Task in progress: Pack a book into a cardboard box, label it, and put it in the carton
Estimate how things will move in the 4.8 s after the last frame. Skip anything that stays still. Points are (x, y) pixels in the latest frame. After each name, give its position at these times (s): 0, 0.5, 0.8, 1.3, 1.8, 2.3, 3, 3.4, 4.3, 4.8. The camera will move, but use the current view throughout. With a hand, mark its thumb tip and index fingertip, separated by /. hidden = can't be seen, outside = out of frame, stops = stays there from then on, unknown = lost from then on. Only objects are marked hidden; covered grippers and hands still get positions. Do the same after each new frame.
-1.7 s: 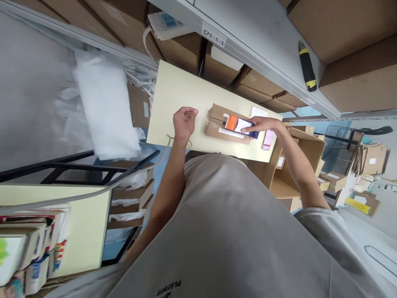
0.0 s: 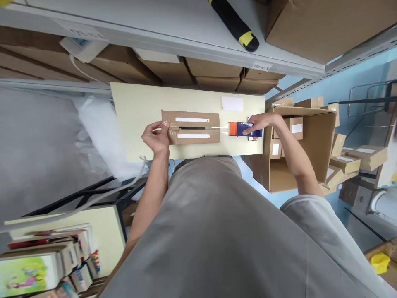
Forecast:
small brown cardboard box: (192, 127) (192, 127) (192, 127) (193, 127) (193, 126) (181, 114) (166, 113) (159, 111) stops
orange and blue tape dispenser: (243, 129) (231, 129) (233, 127) (236, 135) (236, 135) (236, 135) (236, 135) (232, 131) (216, 148) (220, 157)
left hand: (167, 123)/(163, 126) (165, 124)/(162, 124) (163, 124)/(161, 122) (181, 126)/(162, 117) (178, 125)/(167, 117) (158, 124)/(155, 114) (159, 137)/(145, 123) (173, 145)/(165, 137) (212, 156)/(211, 152) (213, 153)/(212, 153)
right hand: (241, 139)/(251, 135) (233, 134)/(236, 133) (231, 133)/(234, 129) (212, 125)/(226, 116) (217, 123)/(220, 115) (211, 124)/(213, 121) (199, 139)/(202, 131) (231, 137)/(236, 131) (215, 155)/(214, 152) (223, 163)/(225, 159)

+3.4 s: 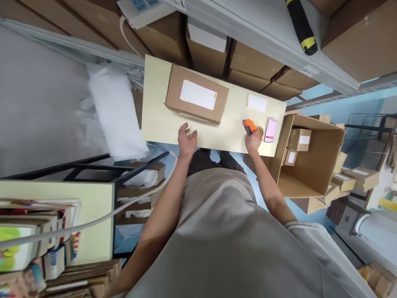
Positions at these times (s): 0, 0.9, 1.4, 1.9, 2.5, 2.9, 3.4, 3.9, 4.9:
small brown cardboard box: (197, 95) (197, 95) (197, 95) (197, 95) (197, 95) (197, 95) (197, 95) (195, 88) (212, 98)
orange and blue tape dispenser: (252, 128) (239, 140) (241, 150) (239, 153) (246, 132) (241, 127) (239, 128) (231, 137) (246, 114)
left hand: (195, 131)/(188, 121) (234, 148)/(232, 144) (238, 144)/(234, 144) (230, 146)/(228, 147) (206, 128)/(204, 130) (201, 122)/(201, 122) (199, 117)/(190, 114) (214, 110)/(202, 101) (213, 120)/(203, 107)
right hand: (249, 135)/(254, 130) (238, 147)/(233, 145) (242, 157)/(243, 154) (241, 158)/(245, 156) (243, 138)/(249, 138) (238, 132)/(243, 132) (236, 134)/(241, 134) (228, 142)/(233, 142) (243, 117)/(245, 117)

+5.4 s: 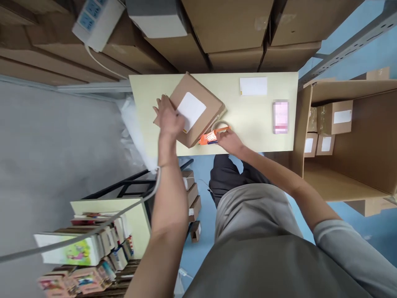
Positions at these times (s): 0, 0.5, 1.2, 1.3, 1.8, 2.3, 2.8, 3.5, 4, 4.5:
small brown cardboard box: (190, 110) (186, 112) (182, 111) (181, 112) (185, 114) (187, 115) (191, 117) (190, 117) stops
orange and blue tape dispenser: (213, 135) (213, 139) (241, 111) (233, 115) (226, 135) (261, 114) (244, 110) (251, 110) stops
left hand: (186, 114)/(170, 94) (211, 99)/(189, 75) (211, 108)/(195, 80) (212, 110)/(199, 83) (216, 134)/(220, 120) (219, 134)/(221, 119) (223, 134)/(223, 123) (219, 138)/(221, 126) (217, 140)/(218, 124) (219, 141)/(222, 126)
right hand: (219, 139)/(219, 136) (217, 144)/(215, 144) (238, 118)/(242, 113) (233, 122)/(236, 117) (227, 143)/(227, 136) (257, 120)/(258, 116) (243, 117)/(243, 109) (247, 117)/(249, 110) (224, 126)/(221, 123) (224, 119)/(217, 121)

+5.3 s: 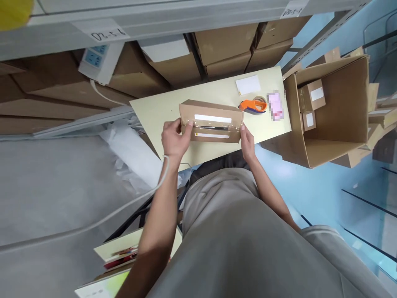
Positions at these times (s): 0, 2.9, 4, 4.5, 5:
small brown cardboard box: (211, 123) (219, 123) (217, 120) (213, 122) (210, 125)
left hand: (190, 122)/(187, 124) (201, 127)/(192, 122) (203, 132)/(190, 126) (199, 137)/(194, 129) (191, 124)/(188, 125)
right hand: (242, 124)/(236, 117) (243, 119)/(240, 115) (239, 124)/(238, 117) (235, 129)/(232, 116) (238, 111)/(239, 109)

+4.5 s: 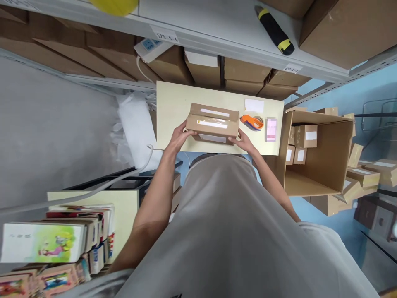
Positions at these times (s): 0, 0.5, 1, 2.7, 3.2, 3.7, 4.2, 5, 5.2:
orange and blue tape dispenser: (251, 123) (251, 123) (251, 119) outside stops
white shipping label: hidden hidden hidden (252, 105) (250, 107) (255, 105) (266, 106) (264, 109) (266, 109)
left hand: (195, 129)/(194, 123) (194, 117)/(192, 118) (219, 118)/(219, 110) unknown
right hand: (227, 134)/(230, 125) (237, 123)/(239, 122) (251, 123)/(252, 121) (260, 112)/(261, 111) (254, 112)/(257, 109) (253, 101)/(255, 101) (277, 102)/(272, 108) (274, 111)/(270, 114) (276, 111)/(271, 114)

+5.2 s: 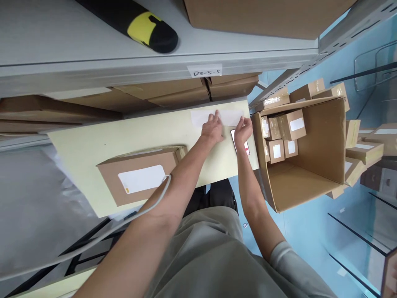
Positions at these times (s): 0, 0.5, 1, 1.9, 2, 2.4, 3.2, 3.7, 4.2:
white shipping label: (231, 117) (248, 124) (182, 174) (60, 239) (55, 240) (30, 245) (57, 264) (24, 274) (23, 254)
left hand: (227, 139)/(223, 117) (229, 136)/(225, 118) (177, 189)/(178, 189) (88, 270)/(115, 240) (84, 276)/(109, 246) (65, 287)/(94, 253) (36, 283)/(62, 259) (39, 284)/(66, 264) (47, 269)/(66, 259)
right hand: (244, 116)/(239, 120) (254, 124)/(250, 123) (183, 190)/(183, 184) (95, 269)/(104, 214) (94, 266)/(101, 212) (65, 275)/(88, 216) (45, 279)/(95, 208) (23, 284)/(82, 245) (52, 258)/(90, 244)

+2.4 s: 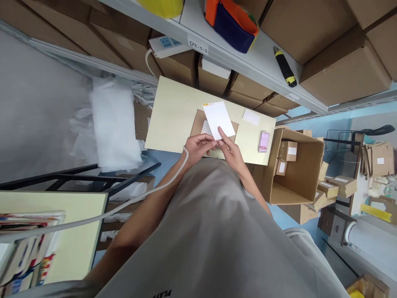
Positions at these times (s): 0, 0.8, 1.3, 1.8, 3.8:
white shipping label: (218, 120) (204, 138) (195, 134) (188, 128) (214, 133)
left hand: (220, 144)/(214, 143) (205, 138)/(201, 139) (200, 140)/(198, 143) (191, 140)/(190, 143) unknown
right hand: (215, 141)/(215, 127) (199, 141)/(208, 127) (196, 136)/(200, 140) (195, 136)/(199, 143) (218, 136)/(219, 143)

